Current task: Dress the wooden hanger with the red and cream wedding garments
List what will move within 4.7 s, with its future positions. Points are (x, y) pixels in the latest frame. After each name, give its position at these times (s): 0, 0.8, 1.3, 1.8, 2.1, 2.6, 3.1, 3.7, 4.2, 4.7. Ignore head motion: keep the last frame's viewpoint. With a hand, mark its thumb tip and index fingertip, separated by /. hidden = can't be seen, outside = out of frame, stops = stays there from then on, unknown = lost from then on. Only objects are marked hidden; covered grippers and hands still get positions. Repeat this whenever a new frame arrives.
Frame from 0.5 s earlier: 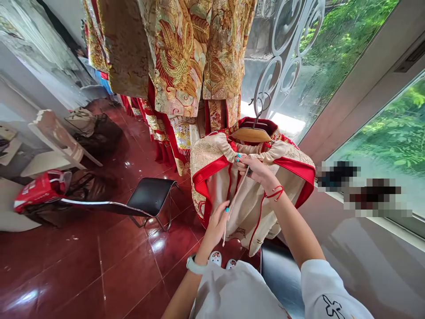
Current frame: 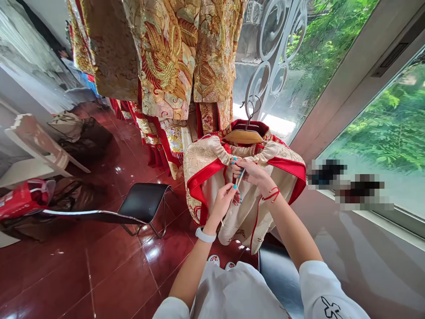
left hand: (240, 186)/(237, 194) (244, 180)/(239, 176) (241, 171)/(236, 183) (244, 173)/(237, 185) (238, 171)/(234, 181) (211, 152)/(215, 147) unknown
right hand: (229, 162)/(237, 166) (228, 156)/(239, 164) (250, 169)/(247, 166) (238, 167)/(230, 165) (239, 169)/(229, 162) (247, 169)/(243, 172) (246, 169)/(243, 171) (247, 167)/(245, 173) (248, 171)/(246, 175) (247, 171)/(250, 178)

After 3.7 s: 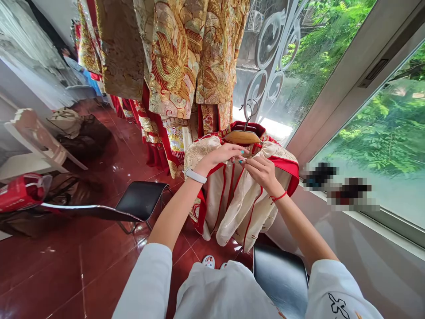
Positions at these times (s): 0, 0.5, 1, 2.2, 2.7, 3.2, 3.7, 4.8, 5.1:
left hand: (245, 155)/(247, 159) (235, 147)/(239, 141) (241, 164)/(247, 168) (158, 194)/(155, 191) (226, 178)/(225, 171) (235, 161)/(236, 163) (230, 155)/(224, 165) (237, 160)/(250, 158) (237, 158)/(244, 160)
right hand: (243, 165)/(241, 171) (244, 168)/(243, 172) (244, 169)/(246, 176) (276, 164)/(269, 162) (268, 180)/(265, 177) (248, 162)/(251, 162) (256, 158)/(256, 157) (239, 157)/(238, 162) (241, 158)/(239, 163)

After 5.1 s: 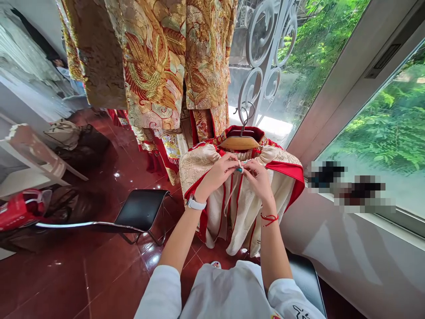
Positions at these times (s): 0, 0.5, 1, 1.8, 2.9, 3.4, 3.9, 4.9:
cream skirt with red trim and drawstring: (240, 195) (240, 195) (240, 195) (240, 195) (239, 192) (236, 186) (233, 184) (235, 189)
left hand: (236, 167)/(244, 169) (223, 168)/(229, 171) (231, 172)/(229, 175) (228, 180)/(231, 176) unknown
right hand: (240, 168)/(239, 173) (264, 164)/(262, 168) (261, 164)/(261, 171) (274, 173)/(277, 179) (293, 157)/(301, 159) (294, 162)/(293, 157) (280, 161)/(280, 148) (291, 177)/(287, 154)

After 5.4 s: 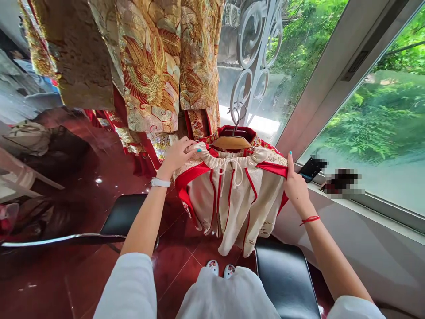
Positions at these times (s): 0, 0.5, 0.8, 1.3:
left hand: (198, 148)/(197, 144) (206, 155)/(203, 157) (207, 154)/(203, 155) (201, 158)/(195, 148)
right hand: (289, 178)/(291, 154) (309, 166)/(300, 145) (303, 181)/(298, 158) (287, 196)/(285, 176)

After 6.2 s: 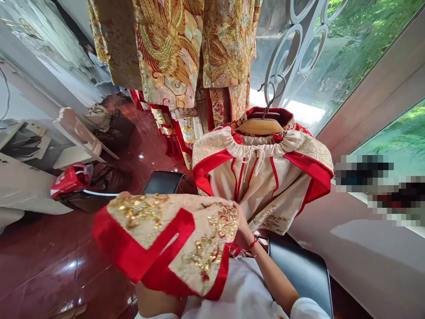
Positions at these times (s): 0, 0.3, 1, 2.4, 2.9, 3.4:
gold-embroidered cream top with red trim: hidden (204, 217) (217, 184) hidden (158, 177) (201, 161)

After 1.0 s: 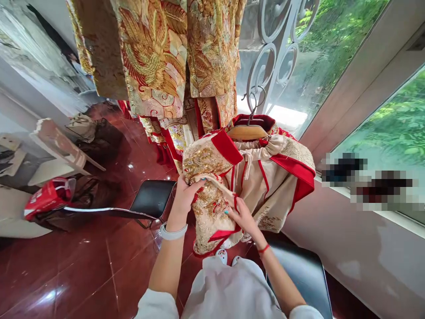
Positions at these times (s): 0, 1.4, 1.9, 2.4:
cream skirt with red trim and drawstring: (264, 182) (264, 182) (249, 182) (257, 182)
gold-embroidered cream top with red trim: (210, 191) hidden (148, 187) (192, 168)
right hand: (230, 207)/(234, 199) (280, 154)/(291, 137) (288, 159)/(280, 153) (286, 159)/(276, 150)

